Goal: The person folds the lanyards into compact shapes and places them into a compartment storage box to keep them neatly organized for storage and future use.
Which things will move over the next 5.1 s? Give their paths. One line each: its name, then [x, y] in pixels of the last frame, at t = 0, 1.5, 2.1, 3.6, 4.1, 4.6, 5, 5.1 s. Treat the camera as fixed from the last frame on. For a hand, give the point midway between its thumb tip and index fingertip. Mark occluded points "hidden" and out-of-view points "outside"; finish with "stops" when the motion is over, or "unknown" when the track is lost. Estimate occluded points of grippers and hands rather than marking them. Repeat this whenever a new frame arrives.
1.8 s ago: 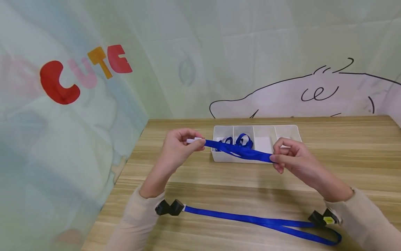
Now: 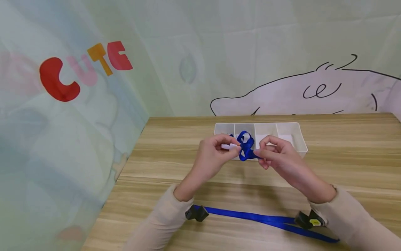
left hand: [232, 147] [238, 147] [236, 145] [221, 145] stops
right hand: [248, 150] [238, 150] [246, 151] [253, 159] [253, 154] [256, 159] [256, 154] [254, 154]

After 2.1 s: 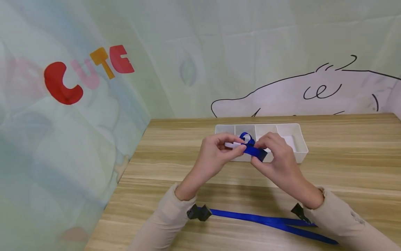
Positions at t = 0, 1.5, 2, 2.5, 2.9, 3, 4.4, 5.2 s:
left hand: [236, 146] [221, 146] [221, 146] [222, 146] [221, 147] [222, 147] [240, 149] [232, 143]
right hand: [246, 152] [252, 160] [253, 155] [255, 160] [256, 155] [254, 155] [255, 149] [252, 145]

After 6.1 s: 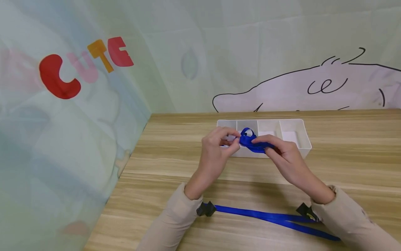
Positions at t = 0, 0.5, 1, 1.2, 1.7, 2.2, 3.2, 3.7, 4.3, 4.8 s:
left hand: [232, 139] [236, 143] [238, 144] [239, 143] [242, 142] [242, 138] [242, 143] [242, 143] [245, 139] [248, 141]

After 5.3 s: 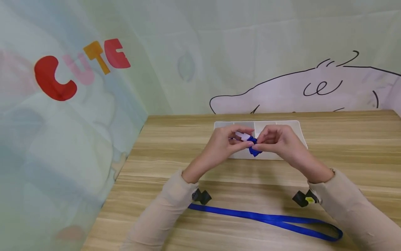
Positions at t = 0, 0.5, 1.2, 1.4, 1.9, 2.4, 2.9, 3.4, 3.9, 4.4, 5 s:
blue lanyard with white clip: [253, 146] [255, 142] [268, 132] [270, 131] [269, 132] [269, 132] [268, 134] [264, 137] [262, 141] [260, 142] [265, 141]
left hand: [244, 138] [234, 129] [214, 125] [212, 125] [208, 127] stops
right hand: [247, 144] [247, 139] [261, 130] [262, 129] [260, 131] [260, 132] [259, 133] [255, 135] [254, 139] [254, 142] [255, 138]

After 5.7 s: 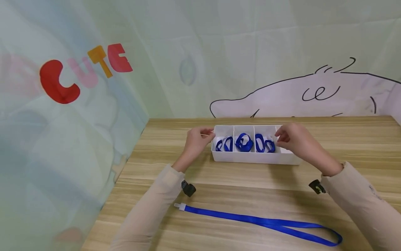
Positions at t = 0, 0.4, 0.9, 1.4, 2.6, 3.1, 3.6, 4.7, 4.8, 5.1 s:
blue lanyard with white clip: [260, 222] [260, 222] [260, 222] [260, 222] [258, 221] [257, 214] [255, 207] [254, 194] stops
left hand: [207, 132] [206, 142] [199, 163] [190, 189] [180, 206] [178, 204] [177, 197] [178, 183] [180, 181] [181, 177]
right hand: [267, 141] [275, 160] [293, 191] [310, 211] unknown

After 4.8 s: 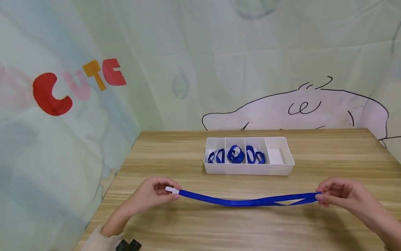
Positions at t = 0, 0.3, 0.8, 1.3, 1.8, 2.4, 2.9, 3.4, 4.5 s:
blue lanyard with white clip: [246, 203] [246, 201] [245, 199] [242, 197] [240, 197] [240, 191] [231, 184] [233, 177] [237, 177]
left hand: [172, 193] [174, 188] [179, 184] [188, 178] [205, 172] [218, 169] [223, 165] [224, 163] [220, 161]
right hand: [309, 193] [307, 192] [300, 188] [287, 182] [264, 174] [243, 169] [228, 170] [226, 165] [230, 174]

